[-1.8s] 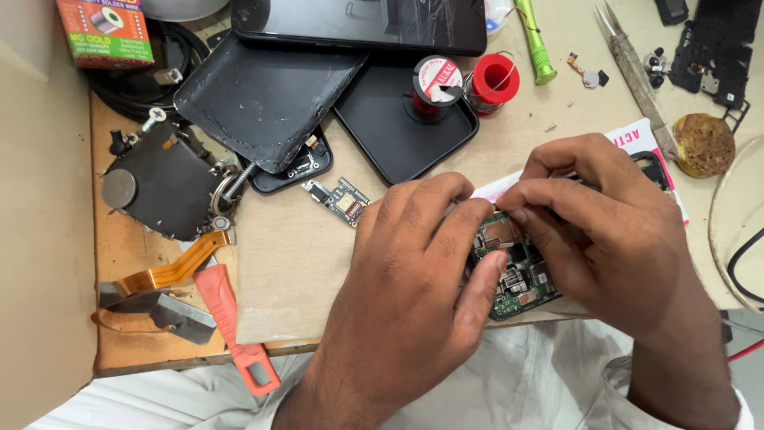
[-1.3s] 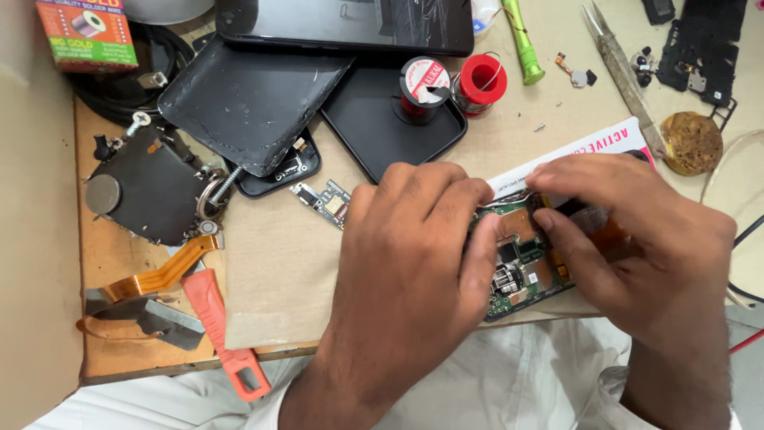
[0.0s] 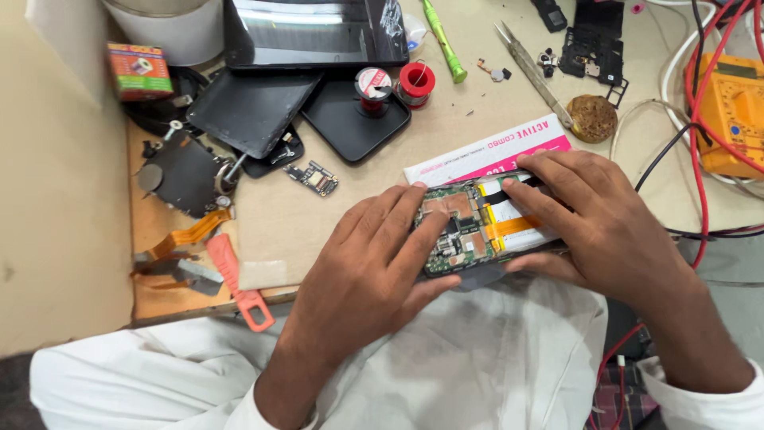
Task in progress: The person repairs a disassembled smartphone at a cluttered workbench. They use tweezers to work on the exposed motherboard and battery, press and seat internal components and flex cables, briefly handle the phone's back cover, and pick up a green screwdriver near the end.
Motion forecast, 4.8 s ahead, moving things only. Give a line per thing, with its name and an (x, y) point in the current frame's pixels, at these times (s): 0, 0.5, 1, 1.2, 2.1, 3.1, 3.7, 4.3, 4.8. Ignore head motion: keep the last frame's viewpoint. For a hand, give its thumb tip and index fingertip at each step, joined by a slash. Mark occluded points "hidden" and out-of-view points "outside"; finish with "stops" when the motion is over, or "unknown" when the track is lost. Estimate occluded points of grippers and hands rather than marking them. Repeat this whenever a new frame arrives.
smartphone with exposed back and ACTIVE screen film: (501, 219) (496, 199) (436, 231) (362, 287) (322, 378) (303, 398) (330, 421) (340, 419) outside
left hand: (453, 286)/(439, 211) (432, 246)/(431, 213) (423, 257)/(413, 196) (363, 324)/(389, 289) (313, 377)/(329, 336) (264, 429)/(287, 386) outside/(342, 392) outside/(363, 414) outside
right hand: (507, 268)/(511, 185) (539, 223)/(514, 171) (458, 281)/(464, 256) (385, 334)/(398, 289) outside/(386, 372) outside/(397, 398) outside outside/(418, 421) outside

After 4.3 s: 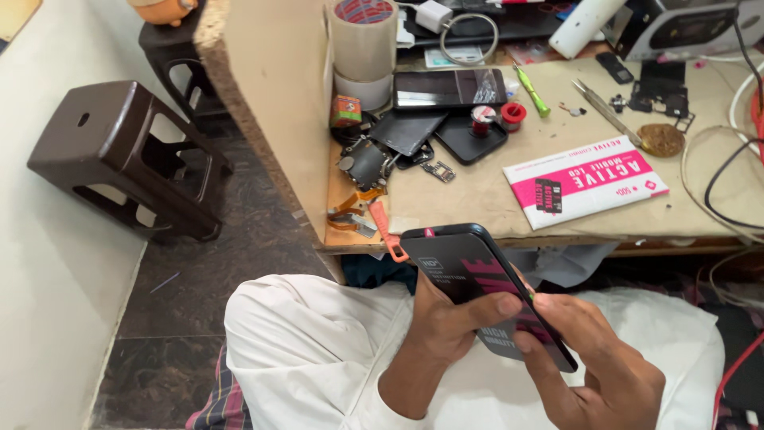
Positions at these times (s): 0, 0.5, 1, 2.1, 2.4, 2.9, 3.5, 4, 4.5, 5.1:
smartphone with exposed back and ACTIVE screen film: (483, 290) (487, 310) (503, 313) (499, 304) (496, 304) (500, 292) (500, 282) (498, 278) (497, 272) (566, 247)
left hand: (513, 304)/(505, 274) (530, 342)/(515, 304) (541, 367)/(527, 341) (541, 333)/(523, 304) (539, 332)/(523, 290) (542, 313)/(528, 278) (536, 291)/(527, 264) (534, 282)/(527, 265) (534, 274)/(527, 255) (610, 282)/(604, 232)
right hand: (517, 339)/(543, 298) (529, 347)/(562, 313) (539, 350)/(568, 320) (538, 344)/(570, 312) (535, 345)/(569, 310) (541, 335)/(572, 294) (536, 323)/(562, 275) (534, 318)/(559, 270) (529, 317)/(554, 266) (601, 257)/(628, 226)

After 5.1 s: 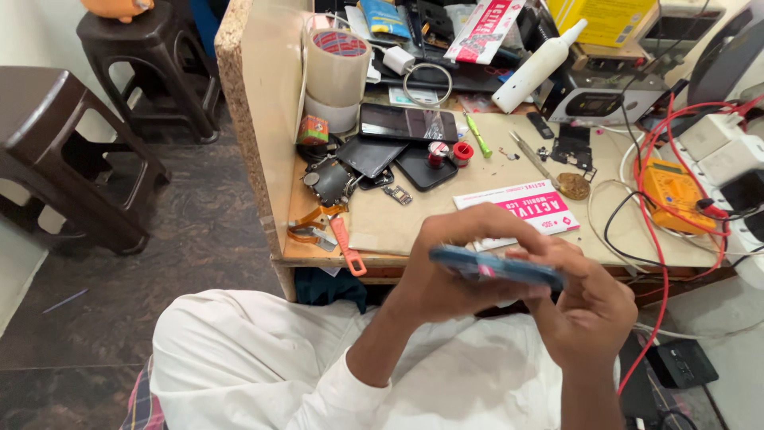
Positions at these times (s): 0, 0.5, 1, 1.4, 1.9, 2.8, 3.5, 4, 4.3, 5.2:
smartphone with exposed back and ACTIVE screen film: (498, 266) (491, 212) (507, 223) (520, 275) (516, 299) (464, 303) (490, 297) (534, 266) (532, 264) (598, 172)
left hand: (531, 294)/(527, 252) (489, 191)/(476, 175) (456, 218)/(477, 211) (465, 263)/(467, 252) (501, 320)/(508, 300) (454, 299)/(457, 287) (487, 307)/(491, 282) (490, 256)/(513, 239) (500, 250)/(527, 228) (534, 231)/(529, 210)
right hand: (524, 278)/(544, 252) (511, 250)/(523, 228) (545, 230)/(540, 228) (549, 298)/(549, 294) (537, 280)/(536, 275) (498, 344)/(505, 323) (521, 313)/(522, 273) (630, 323)/(617, 268) (646, 305)/(558, 304) (620, 257)/(584, 256)

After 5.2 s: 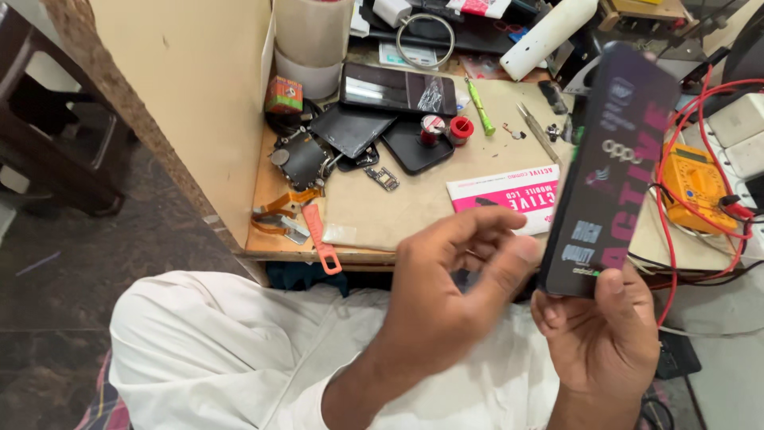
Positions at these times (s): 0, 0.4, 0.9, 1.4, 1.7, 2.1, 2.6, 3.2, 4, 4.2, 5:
smartphone with exposed back and ACTIVE screen film: (609, 173) (655, 175) (600, 218) (482, 229) (496, 245) (527, 258) (548, 275) (553, 286) (579, 279) (580, 282) (532, 295)
left hand: (524, 251)/(521, 222) (564, 287)/(552, 239) (551, 255)/(543, 195) (493, 222)/(499, 210) (508, 259)/(508, 240) (518, 260)/(524, 252) (512, 265)/(523, 263) (540, 285)/(534, 274) (572, 313)/(558, 284) (572, 314)/(560, 288) (499, 278)/(508, 295)
right hand: (622, 278)/(579, 271) (613, 285)/(583, 252) (547, 295)/(542, 263) (508, 289)/(519, 259) (547, 245)/(560, 196) (584, 240)/(574, 212) (642, 239)/(581, 230) (652, 241)/(593, 237) (600, 279)/(613, 232) (598, 285)/(619, 245) (610, 272)/(578, 224)

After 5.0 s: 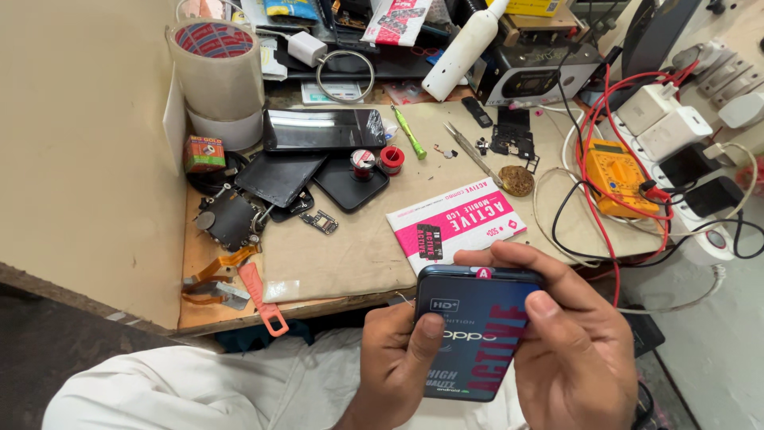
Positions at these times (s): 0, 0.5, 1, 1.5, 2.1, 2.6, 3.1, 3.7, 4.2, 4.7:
smartphone with exposed back and ACTIVE screen film: (473, 331) (462, 336) (447, 330) (432, 321) (423, 313) (413, 310) (448, 344) (488, 343) (500, 353) (507, 358)
left hand: (438, 317)/(455, 329) (412, 293)/(457, 308) (395, 274)/(445, 287) (379, 266)/(431, 273) (367, 264)/(415, 257) (396, 291)/(410, 282) (454, 345)/(447, 319) (493, 371)/(480, 336) (505, 378)/(482, 350) (488, 386)/(483, 351)
right hand: (537, 299)/(503, 249) (503, 326)/(495, 257) (536, 387)/(518, 360) outside/(470, 424) (460, 412)/(470, 412) (479, 409)/(478, 397) (507, 314)/(503, 259) (565, 310)/(527, 280) (549, 332)/(526, 298) (563, 349)/(539, 322)

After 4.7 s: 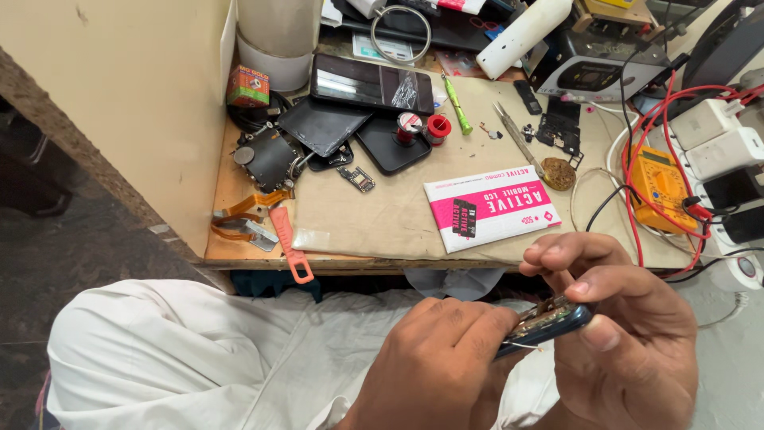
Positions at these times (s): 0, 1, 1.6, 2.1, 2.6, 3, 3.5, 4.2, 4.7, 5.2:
smartphone with exposed back and ACTIVE screen film: (535, 331) (455, 268) (464, 279) (501, 301) (498, 197) (497, 199) (496, 190) (491, 184) stops
left hand: (507, 355)/(510, 320) (462, 250)/(464, 249) (469, 271)/(471, 266) (491, 291)/(489, 207) (465, 240)/(436, 152) (464, 238)/(444, 168) (464, 231)/(445, 174) (461, 226)/(456, 193) (458, 235)/(441, 185) (460, 228)/(449, 187)
right hand: (598, 329)/(577, 300) (478, 316)/(478, 275) (472, 322)/(478, 286) (525, 295)/(553, 274) (521, 216)/(521, 203) (523, 232)/(517, 207) (516, 234)/(509, 199) (467, 199)/(461, 174) (461, 202)/(455, 176) (467, 207)/(452, 178)

